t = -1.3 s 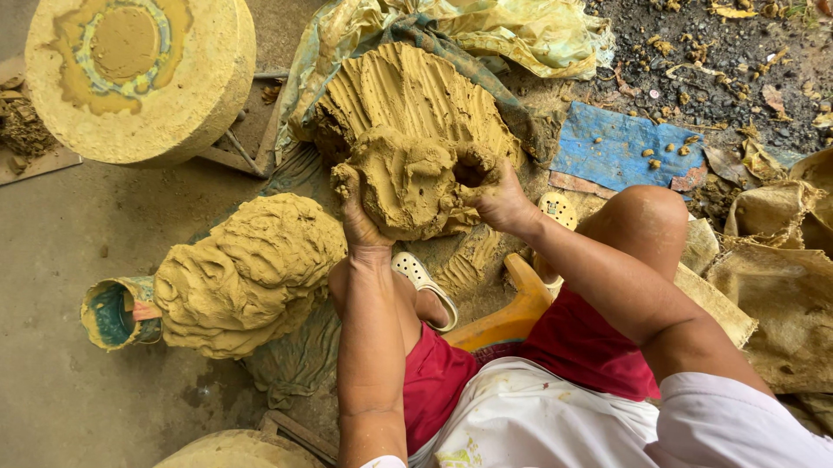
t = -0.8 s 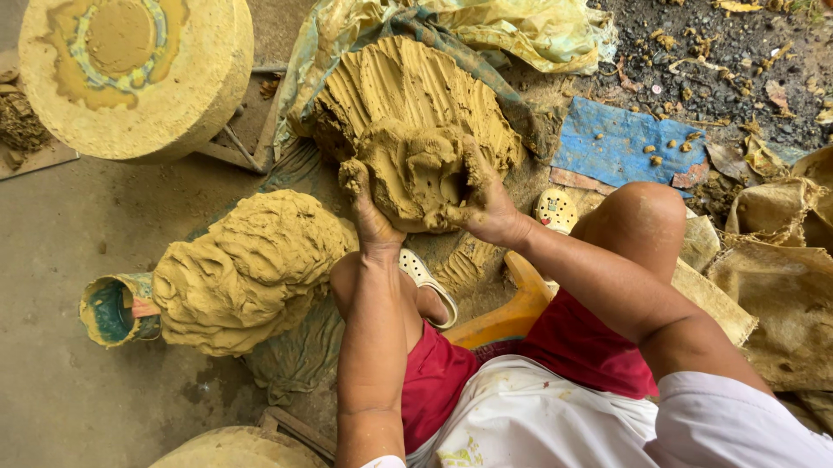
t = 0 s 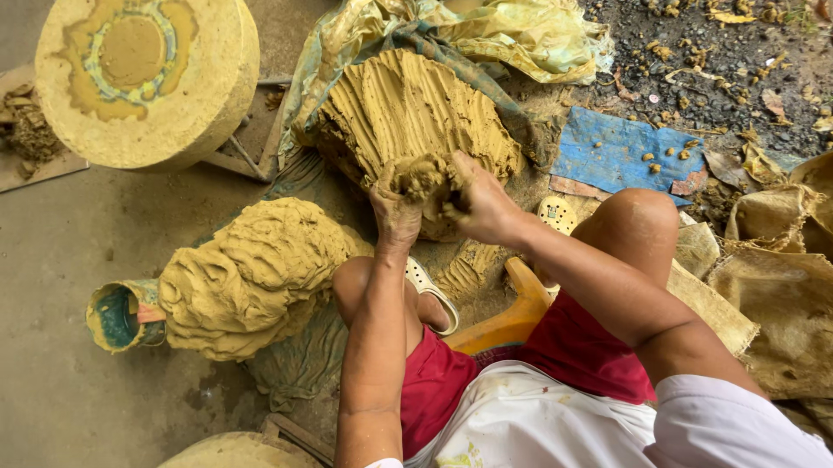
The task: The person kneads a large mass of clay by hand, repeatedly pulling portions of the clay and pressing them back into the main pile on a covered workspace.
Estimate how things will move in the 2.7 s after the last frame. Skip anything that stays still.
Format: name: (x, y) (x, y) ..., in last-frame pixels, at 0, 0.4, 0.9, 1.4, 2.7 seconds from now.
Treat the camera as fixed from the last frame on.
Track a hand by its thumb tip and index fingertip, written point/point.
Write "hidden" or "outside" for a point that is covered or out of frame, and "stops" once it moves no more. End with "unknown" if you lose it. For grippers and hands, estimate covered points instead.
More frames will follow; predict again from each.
left hand: (425, 193)/(420, 168) (375, 194)/(378, 161) (401, 201)/(399, 158) (444, 202)/(417, 172) (426, 162)/(413, 166)
right hand: (456, 210)/(439, 148) (432, 233)/(446, 130) (469, 166)/(475, 135) (452, 193)/(440, 165) (438, 186)/(461, 139)

